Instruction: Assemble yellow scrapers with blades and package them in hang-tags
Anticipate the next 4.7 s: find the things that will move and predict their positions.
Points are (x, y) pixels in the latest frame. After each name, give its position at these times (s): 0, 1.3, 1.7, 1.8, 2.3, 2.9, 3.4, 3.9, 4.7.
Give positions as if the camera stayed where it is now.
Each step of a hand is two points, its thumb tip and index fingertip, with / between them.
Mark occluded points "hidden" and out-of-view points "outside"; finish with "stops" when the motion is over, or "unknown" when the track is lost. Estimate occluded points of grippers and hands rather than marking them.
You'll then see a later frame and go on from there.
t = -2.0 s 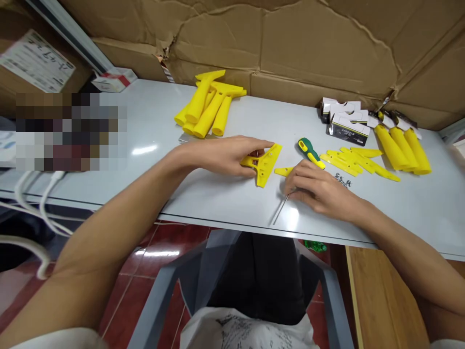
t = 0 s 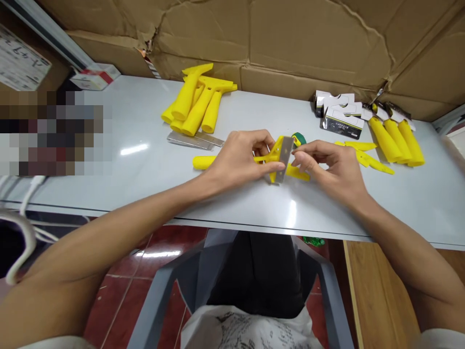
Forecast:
metal scraper blade: (283, 159) (278, 155) (285, 179) (291, 148) (286, 149) (289, 153) (292, 156) (293, 157) (290, 149)
yellow clamp plate: (298, 174) (297, 159) (286, 163) (286, 162) (285, 158) (284, 159) (284, 157) (283, 156) (282, 150)
left hand: (289, 166)/(273, 157) (277, 161)/(270, 152) (279, 168)/(277, 160) (277, 167)/(278, 159) (277, 163)/(278, 155) (284, 168)/(284, 155) (281, 163)/(282, 153) (283, 165)/(284, 154) (282, 163)/(278, 151)
right hand: (291, 156)/(293, 161) (294, 168)/(292, 147) (284, 168)/(293, 164) (282, 167)/(292, 166) (285, 164)/(291, 163) (282, 163)/(295, 161) (284, 162)/(292, 161) (285, 157)/(294, 159) (285, 166)/(289, 158)

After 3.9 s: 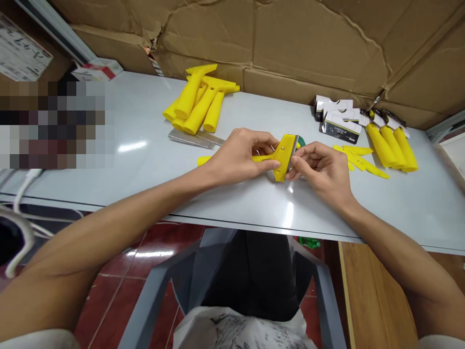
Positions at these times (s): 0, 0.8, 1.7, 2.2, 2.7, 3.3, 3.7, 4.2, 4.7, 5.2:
yellow scraper handle: (259, 159) (261, 154) (256, 154) (259, 155) (261, 157) (258, 159) (267, 172) (267, 172) (264, 167) (260, 160)
metal scraper blade: (292, 158) (290, 151) (283, 146) (284, 154) (286, 157) (292, 159) (306, 179) (303, 176) (296, 172) (290, 161)
yellow clamp plate: (283, 157) (282, 150) (275, 145) (277, 154) (279, 157) (284, 158) (299, 177) (296, 174) (290, 170) (283, 161)
small metal screw: hidden hidden hidden hidden hidden (322, 144) (314, 150) (303, 157) (292, 165) (285, 154)
left hand: (283, 165)/(284, 155) (282, 164)/(278, 152) (276, 152)/(273, 142) (277, 160)/(273, 151) (278, 162)/(274, 154) (280, 166)/(278, 154) (288, 182)/(286, 168) (287, 178)/(285, 168) (285, 175)/(281, 164) (284, 166)/(280, 154)
right hand: (285, 158)/(294, 160) (285, 166)/(289, 159) (331, 130)/(332, 139) (336, 175)/(333, 173) (332, 169)/(329, 171) (323, 145)/(323, 145) (298, 165)/(295, 163) (293, 164)/(293, 166) (302, 150)/(305, 173) (325, 146)/(323, 153)

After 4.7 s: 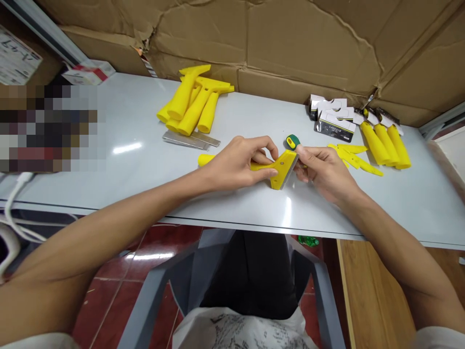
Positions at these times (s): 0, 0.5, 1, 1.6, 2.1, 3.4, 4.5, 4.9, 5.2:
yellow scraper handle: (258, 167) (254, 160) (253, 159) (249, 155) stops
metal scraper blade: (290, 171) (284, 160) (282, 159) (278, 155) (277, 155) (279, 156) (278, 159) stops
yellow clamp plate: (283, 169) (277, 160) (275, 159) (271, 154) (271, 155) stops
small metal screw: (286, 164) (279, 154) (276, 153) (270, 145) (271, 145) stops
left hand: (279, 174)/(275, 163) (278, 165)/(274, 154) (275, 165)/(270, 153) (274, 162)/(268, 148) (270, 160)/(268, 148) (268, 162)/(268, 148) (272, 165)/(270, 152) stops
right hand: (294, 149)/(299, 172) (318, 145)/(317, 151) (333, 179)/(332, 177) (331, 165)/(330, 164) (329, 175)/(328, 175) (323, 191)/(330, 185) (331, 171)/(328, 170) (319, 175)/(314, 173) (315, 170)/(311, 176)

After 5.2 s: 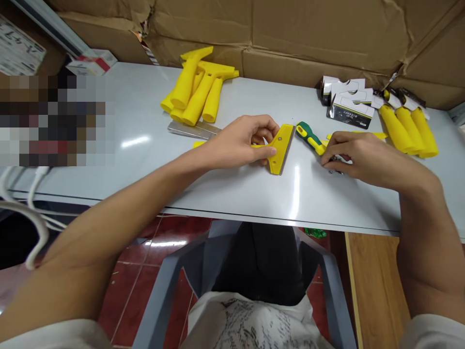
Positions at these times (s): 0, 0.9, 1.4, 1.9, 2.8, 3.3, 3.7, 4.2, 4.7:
yellow scraper handle: (258, 147) (265, 173) (267, 169) (265, 168) (265, 168) (267, 165) (268, 164) (267, 163) (267, 160)
metal scraper blade: (288, 150) hidden hidden hidden (299, 170) (303, 163) (307, 152) hidden hidden
yellow clamp plate: (280, 148) (287, 173) (288, 171) (288, 171) (290, 168) (294, 163) (294, 159) (295, 155) (296, 153)
left hand: (280, 156)/(279, 142) (286, 174)/(291, 165) (289, 172)/(292, 166) (290, 173)/(290, 166) (290, 172)/(292, 164) (294, 166)/(292, 160) (292, 163)/(291, 156) (293, 163)/(292, 155) (295, 161)/(296, 151)
right hand: (328, 162)/(322, 168) (295, 159)/(289, 163) (292, 160)/(291, 160) (292, 161)/(292, 161) (290, 164)/(298, 150) (287, 163)/(302, 145) (290, 159)/(303, 144) (290, 161)/(306, 140) (293, 156)/(304, 141)

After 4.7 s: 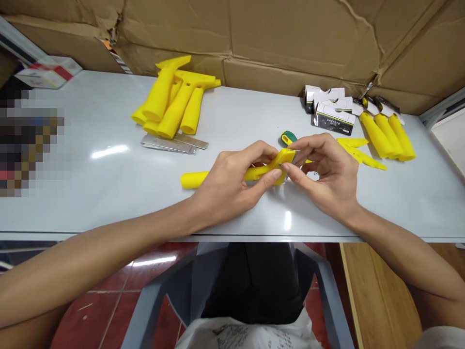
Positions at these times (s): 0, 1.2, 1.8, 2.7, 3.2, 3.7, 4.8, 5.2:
yellow clamp plate: (281, 165) (279, 164) (276, 173) stops
green and yellow screwdriver: (289, 140) (289, 140) (303, 152) (303, 152) (312, 140) (334, 120) (311, 137) (311, 136)
left hand: (281, 173)/(281, 163) (276, 168)/(273, 169) (268, 178)/(262, 181) (273, 179)/(264, 182) (270, 177)/(265, 181) (270, 176)/(265, 180) (270, 179)/(268, 181) (271, 181)/(267, 182)
right hand: (278, 170)/(288, 152) (278, 172)/(287, 159) (292, 155)/(291, 136) (304, 148)/(299, 144) (309, 144)/(299, 120) (328, 114)/(339, 76) (315, 134)/(338, 76) (308, 138)/(342, 75)

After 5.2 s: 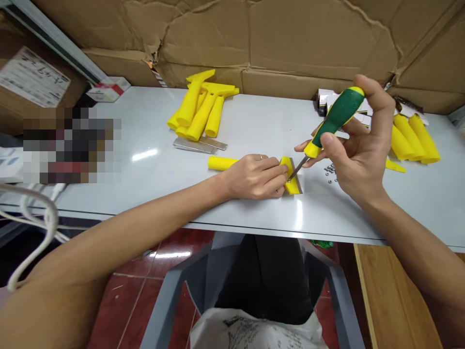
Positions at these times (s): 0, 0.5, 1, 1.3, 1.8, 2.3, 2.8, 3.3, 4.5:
yellow scraper handle: (260, 171) (258, 170) (256, 171) (258, 171) (257, 171) (257, 171) (257, 171) (259, 171) (281, 151)
metal scraper blade: (296, 177) (298, 179) (297, 181) (297, 181) (298, 180) (298, 181) (298, 180) (300, 180) (308, 155)
yellow clamp plate: (290, 175) (291, 176) (289, 176) (290, 177) (289, 176) (290, 176) (290, 176) (292, 174) (302, 154)
green and yellow screwdriver: (322, 137) (295, 130) (312, 133) (310, 137) (317, 138) (310, 134) (311, 137) (314, 136) (322, 128)
left hand: (283, 180)/(280, 182) (285, 177)/(276, 182) (284, 178)/(275, 182) (286, 181)/(275, 183) (287, 181)/(274, 182) (286, 181)/(275, 182) (286, 184)/(274, 182) (289, 183)/(278, 179) (283, 153)/(286, 150)
right hand: (319, 139)/(351, 82) (304, 113)/(289, 75) (324, 118)/(323, 72) (327, 121)/(317, 74) (323, 136)/(326, 81) (335, 126)/(325, 82) (329, 137)/(322, 71) (329, 131)/(332, 73) (352, 116)/(355, 70)

